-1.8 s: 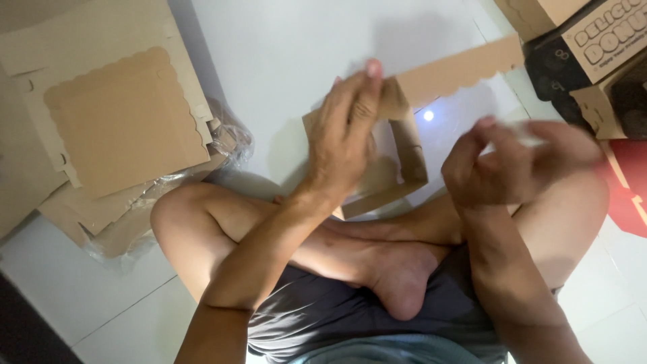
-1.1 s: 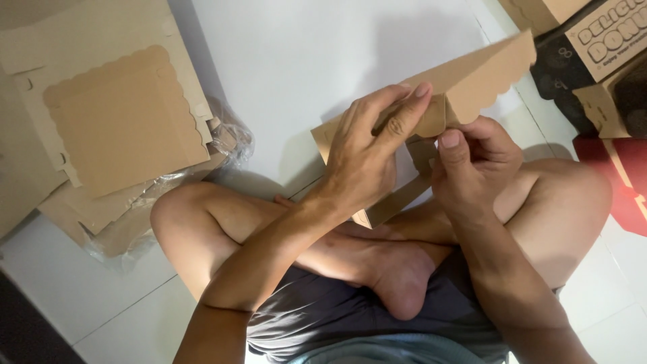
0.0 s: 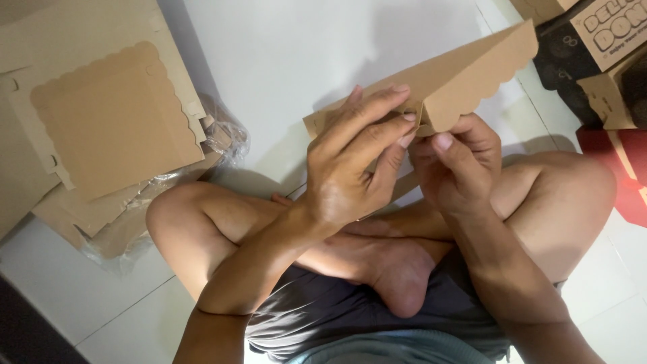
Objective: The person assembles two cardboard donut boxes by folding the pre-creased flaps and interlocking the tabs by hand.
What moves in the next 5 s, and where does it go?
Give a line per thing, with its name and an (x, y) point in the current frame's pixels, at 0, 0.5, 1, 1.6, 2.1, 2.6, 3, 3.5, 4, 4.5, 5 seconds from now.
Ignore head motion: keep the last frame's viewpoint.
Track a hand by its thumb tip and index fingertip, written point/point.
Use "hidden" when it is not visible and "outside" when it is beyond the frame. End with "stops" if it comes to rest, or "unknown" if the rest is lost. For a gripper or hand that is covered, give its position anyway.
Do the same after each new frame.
plain brown cardboard donut box: (425, 106) (429, 108) (436, 104) (389, 92) (377, 97) (372, 92) (373, 76) (373, 63) (395, 47) outside outside
left hand: (406, 129)/(411, 118) (414, 145)/(422, 134) (430, 150)/(422, 99) (306, 78)/(307, 10) (302, 105)/(321, 49) (342, 123)/(320, 85) (336, 116)/(311, 76) (353, 84)/(318, 43) (345, 70)/(337, 20) outside outside
right hand: (443, 138)/(432, 130) (420, 149)/(428, 114) (427, 128)/(422, 106) (437, 71)/(457, 50) (473, 79)/(456, 42) (403, 125)/(425, 90) (401, 116)/(439, 75) (366, 92)/(389, 49) (425, 76)/(463, 30) (475, 41)/outside (506, 32)/outside

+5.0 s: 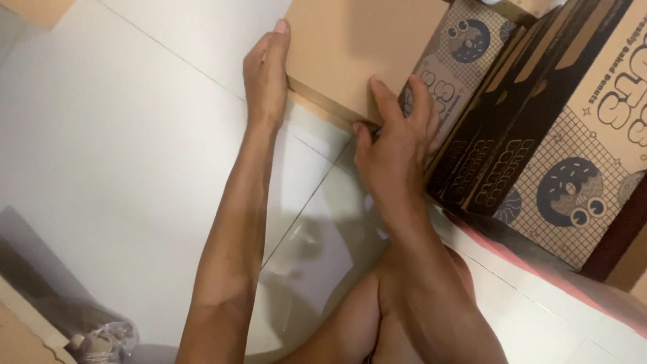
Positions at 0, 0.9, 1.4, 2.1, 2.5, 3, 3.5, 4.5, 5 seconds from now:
plain brown cardboard donut box: (359, 51) (444, 53) stops
scalloped cardboard box blank: (22, 334) (22, 334) (22, 334) (22, 245) (10, 254) outside (132, 224) (259, 174) (257, 176)
left hand: (282, 25)/(288, 60) (286, 173)/(288, 154) (201, 188)/(192, 173) (160, 198)/(163, 188) (128, 211)/(140, 201) (101, 227)/(104, 216) (168, 191)/(192, 192) (319, 217)/(294, 172) (323, 227)/(298, 175)
right hand: (361, 128)/(371, 84) (336, 147)/(327, 145) (231, 216)/(221, 215) (186, 190)/(200, 150) (177, 186)/(187, 150) (146, 179)/(158, 176) (347, 176)/(337, 175) (332, 185)/(335, 164) (318, 207)/(327, 164)

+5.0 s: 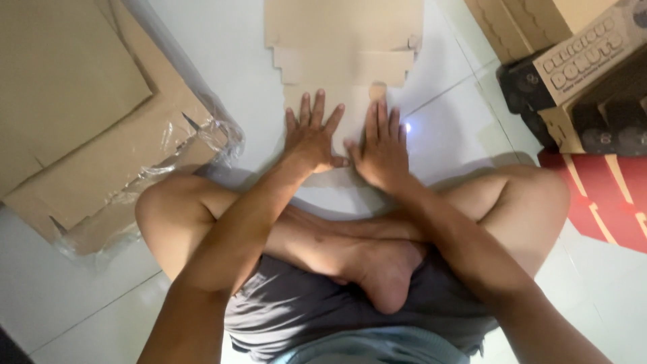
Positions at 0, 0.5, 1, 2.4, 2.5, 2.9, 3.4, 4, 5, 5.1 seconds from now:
scalloped cardboard box blank: (342, 73) (344, 74) (346, 75) (346, 77) (345, 79) (342, 86) (346, 93) (366, 96) (359, 93) (358, 97)
left hand: (347, 164)/(341, 108) (339, 140)/(314, 85) (318, 117)/(287, 76) (299, 87)/(287, 64) (300, 89)/(299, 72) (331, 111)/(319, 80) (313, 116)/(295, 83) (307, 145)/(314, 114) (299, 148)/(315, 117) (301, 152)/(315, 117)
right hand: (347, 145)/(372, 108) (347, 143)/(351, 112) (338, 158)/(333, 126) (389, 101)/(402, 81) (386, 105)/(403, 83) (381, 115)/(376, 75) (384, 115)/(386, 104) (414, 90)/(453, 69) (373, 35)/(402, 9) (368, 35)/(401, 5)

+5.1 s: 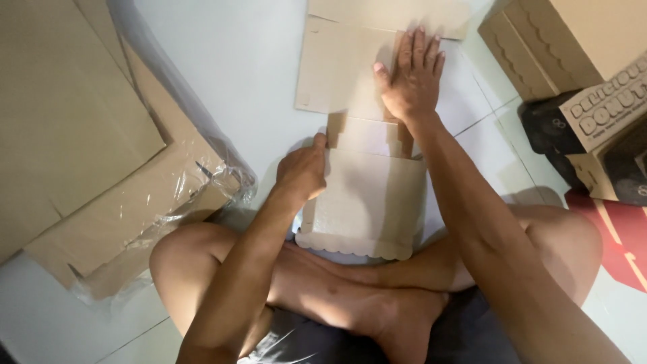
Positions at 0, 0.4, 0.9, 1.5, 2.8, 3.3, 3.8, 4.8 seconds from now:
scalloped cardboard box blank: (366, 125) (355, 132) (354, 128) (346, 130) (362, 141) (363, 142) (367, 144) (361, 147)
left hand: (307, 182)/(322, 145) (317, 132)/(296, 116) (317, 118)/(317, 96) (303, 96)/(271, 72) (367, 61)/(339, 30) (382, 53)/(358, 5) (410, 64)/(378, 23) (392, 61)/(374, 29)
right hand: (377, 63)/(411, 31) (372, 83)/(386, 47) (384, 75)/(394, 51) (377, 85)/(389, 56) (379, 88)/(390, 59) (379, 91)/(389, 60) (427, 72)/(462, 55) (396, 74)/(410, 55)

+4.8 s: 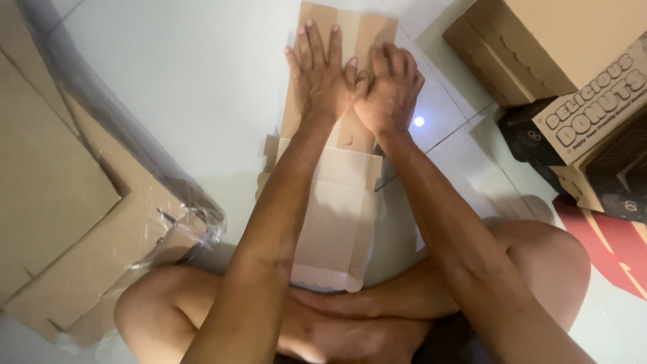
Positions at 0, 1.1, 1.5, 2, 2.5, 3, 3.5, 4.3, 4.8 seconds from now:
scalloped cardboard box blank: (334, 154) (321, 88) (314, 88) (317, 91) (320, 92) (305, 101) (301, 108) (298, 115) (300, 118)
left hand: (354, 60)/(332, 27) (264, 143)/(256, 131) (261, 165)/(248, 141) (280, 189)/(267, 176) (300, 188)/(301, 169) (354, 201)/(348, 200) (339, 192)/(333, 195) (327, 179)/(324, 182) (329, 181)/(325, 189)
right hand: (360, 73)/(373, 51) (350, 218)/(369, 160) (334, 189)/(344, 186) (340, 194)/(361, 181) (372, 177)/(385, 175) (359, 189)/(363, 190) (358, 187)/(363, 190) (348, 188)/(348, 191) (344, 190)/(347, 195)

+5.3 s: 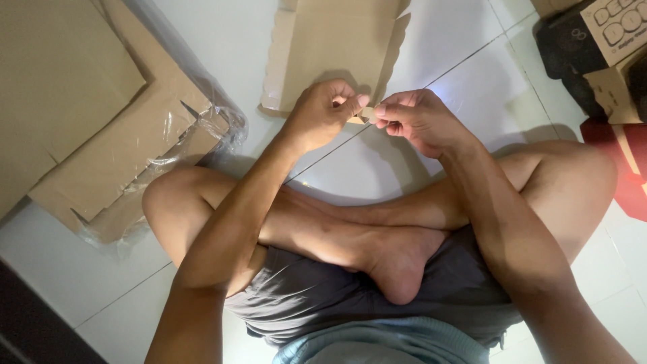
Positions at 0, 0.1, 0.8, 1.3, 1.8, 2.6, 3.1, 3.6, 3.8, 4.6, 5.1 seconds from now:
scalloped cardboard box blank: (340, 30) (339, 31) (337, 41) (336, 43) (370, 33) (381, 37) (392, 42) (402, 50) stops
left hand: (365, 97)/(358, 106) (364, 99)/(361, 108) (359, 134)/(362, 119) (354, 124)/(363, 111) (312, 90)/(302, 102) (339, 107)/(337, 110) (362, 117)/(360, 121) (368, 128)/(369, 130) (368, 127)/(368, 127) (372, 134)/(371, 130) (381, 137)/(377, 135)
right hand: (375, 112)/(377, 117) (373, 114)/(374, 117) (358, 131)/(365, 133) (354, 127)/(379, 145) (438, 86)/(440, 92) (356, 118)/(361, 123) (375, 114)/(383, 121) (399, 119)/(394, 122) (396, 119)/(394, 120) (392, 122)/(381, 125) (389, 134)/(383, 125)

